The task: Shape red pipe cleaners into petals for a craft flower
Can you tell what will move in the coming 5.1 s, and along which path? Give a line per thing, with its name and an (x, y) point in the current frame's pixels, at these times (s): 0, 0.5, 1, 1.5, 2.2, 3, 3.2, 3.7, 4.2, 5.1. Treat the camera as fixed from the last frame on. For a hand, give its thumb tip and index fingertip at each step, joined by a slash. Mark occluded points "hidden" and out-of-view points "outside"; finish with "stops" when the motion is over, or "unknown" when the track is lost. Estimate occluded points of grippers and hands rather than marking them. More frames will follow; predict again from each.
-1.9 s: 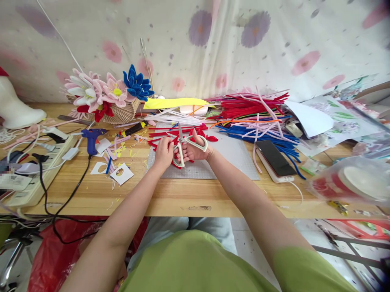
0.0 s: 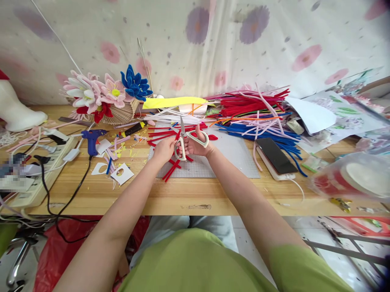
white-handled scissors: (185, 137) (187, 134) (208, 128) (226, 135) (229, 135) (228, 136) (224, 133) (190, 127) (190, 130) (189, 137)
red pipe cleaner: hidden hidden hidden (168, 150) (168, 150) (169, 142) (170, 127) (178, 139) (174, 136) (178, 134)
left hand: (175, 141)/(177, 147) (174, 141)/(176, 145) (178, 143)/(179, 131) (168, 137)/(172, 137) (170, 134)/(170, 131) (165, 144)/(168, 142) (168, 133)/(169, 128) (182, 144)/(181, 142) (173, 142)/(172, 139) (177, 139)/(176, 137)
right hand: (193, 125)/(180, 143) (193, 124)/(186, 141) (215, 119)/(203, 135) (235, 129)/(220, 138) (239, 130)/(224, 139) (234, 130)/(223, 139) (220, 131)/(217, 137) (181, 138)/(189, 132) (184, 131)/(187, 135) (193, 125)/(183, 146)

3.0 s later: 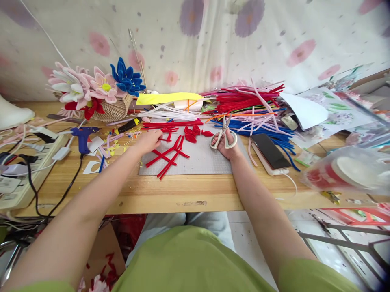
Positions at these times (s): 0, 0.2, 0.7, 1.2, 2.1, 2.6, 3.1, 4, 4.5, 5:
white-handled scissors: (224, 132) (219, 129) (185, 123) (185, 126) (184, 134) (183, 133) (184, 132) (184, 129) (184, 130) (212, 125)
red pipe cleaner: (163, 140) (164, 124) (172, 136) (169, 132) (172, 130) (174, 129) (176, 128) (177, 127) (174, 131) (164, 127)
left hand: (159, 141)/(163, 139) (162, 130)/(163, 125) (177, 141)/(176, 139) (168, 139)/(166, 136) (172, 136)/(171, 134) (174, 133)/(174, 134) (175, 133)/(175, 132) (177, 130)/(176, 137) (174, 134)/(175, 139) (163, 131)/(165, 126)
right hand: (229, 126)/(219, 136) (215, 127)/(212, 134) (176, 135)/(184, 129) (178, 127)/(182, 132) (187, 121)/(178, 143) (187, 121)/(181, 141) (191, 118)/(179, 140) (195, 116)/(179, 133) (192, 118)/(182, 134) (220, 116)/(206, 129)

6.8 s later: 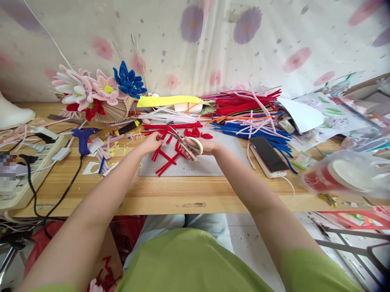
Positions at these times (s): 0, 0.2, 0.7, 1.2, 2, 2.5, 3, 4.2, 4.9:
white-handled scissors: (184, 143) (180, 144) (180, 145) (182, 136) (185, 132) (187, 133) (207, 130) (185, 133) (186, 129)
red pipe cleaner: (159, 147) (160, 147) (162, 146) (172, 138) (174, 134) (172, 134) (166, 127) hidden hidden
pair of red pipe cleaners: (167, 165) (167, 165) (167, 165) (167, 165) (167, 165) (167, 165) (167, 165) (171, 161) (168, 153)
left hand: (164, 141)/(163, 140) (162, 141)/(161, 139) (164, 143)/(161, 138) (172, 143)/(172, 138) (172, 142)/(172, 135) (168, 140)/(169, 132) (163, 132)/(166, 125) (183, 149)/(176, 147) (178, 143)/(183, 144)
right hand: (183, 138)/(184, 151) (181, 135)/(179, 155) (182, 134)/(177, 157) (185, 126)/(178, 145) (194, 121)/(181, 139) (193, 122)/(184, 141) (216, 121)/(201, 136) (175, 141)/(182, 139) (179, 139)/(183, 139)

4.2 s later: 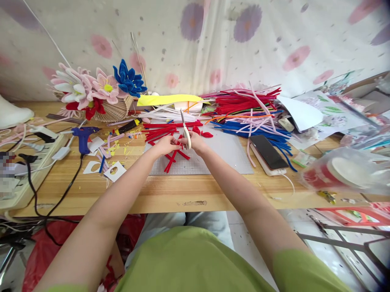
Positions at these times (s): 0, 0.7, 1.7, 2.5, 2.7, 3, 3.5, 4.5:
white-handled scissors: (186, 131) (186, 128) (186, 138) (183, 132) (183, 132) (183, 133) (184, 131) (204, 134)
pair of red pipe cleaners: (171, 160) (169, 152) (164, 143) (174, 133) (174, 133) (174, 133) (174, 131) (165, 130)
left hand: (183, 148)/(177, 146) (179, 142)/(183, 143) (168, 132)/(169, 133) (174, 137)/(175, 139) (174, 137)/(174, 139) (175, 137)/(175, 140) (175, 136)/(175, 138) (163, 138)/(168, 135)
right hand: (175, 140)/(182, 138) (179, 138)/(183, 138) (191, 126)/(184, 147) (189, 121)/(178, 140) (190, 120)/(178, 139) (190, 121)/(179, 141) (191, 120)/(181, 139) (210, 124)/(197, 138)

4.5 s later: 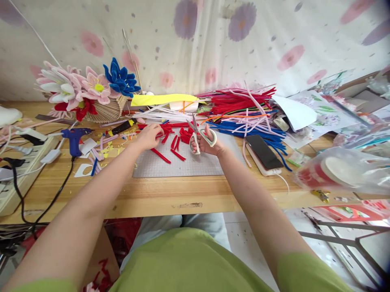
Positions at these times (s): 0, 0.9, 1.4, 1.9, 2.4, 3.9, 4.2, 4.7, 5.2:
white-handled scissors: (199, 135) (197, 135) (177, 151) (176, 144) (182, 135) (210, 128) (214, 137) stops
red pipe cleaner: (161, 156) (155, 153) (158, 145) (162, 145) (167, 140) (149, 138) hidden hidden hidden
left hand: (158, 140)/(163, 136) (149, 151)/(149, 151) (161, 145)/(160, 147) (162, 147)/(163, 147) (165, 145)/(166, 145) (147, 140)/(149, 137) (154, 141)/(156, 129) (152, 141)/(156, 135) (151, 142)/(156, 136)
right hand: (205, 124)/(193, 139) (200, 128)/(191, 142) (180, 138)/(174, 159) (183, 133)/(172, 151) (189, 125)/(175, 139) (207, 132)/(207, 135) (216, 141)/(217, 139) (218, 140)/(222, 136) (212, 136)/(211, 133)

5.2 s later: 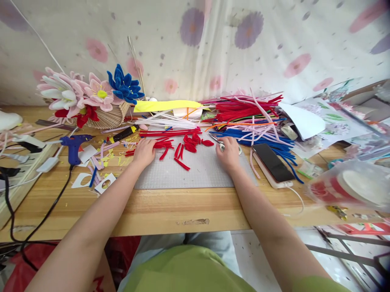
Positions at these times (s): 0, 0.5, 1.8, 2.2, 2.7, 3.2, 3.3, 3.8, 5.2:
short red pipe cleaner piece: (182, 152) (181, 151) (172, 148) (173, 151) (172, 154) (175, 154) stops
left hand: (154, 149)/(159, 143) (152, 145)/(153, 139) (168, 152)/(170, 154) (175, 157)/(179, 153) (174, 159)/(177, 154) (177, 162)/(176, 150) (177, 162)/(176, 150) (176, 158)/(179, 158) (180, 162)/(177, 162)
right hand: (218, 145)/(217, 141) (180, 145)/(178, 144) (177, 151)/(181, 152) (174, 156)/(178, 156) (174, 152)/(175, 153) (175, 147)/(176, 148) stops

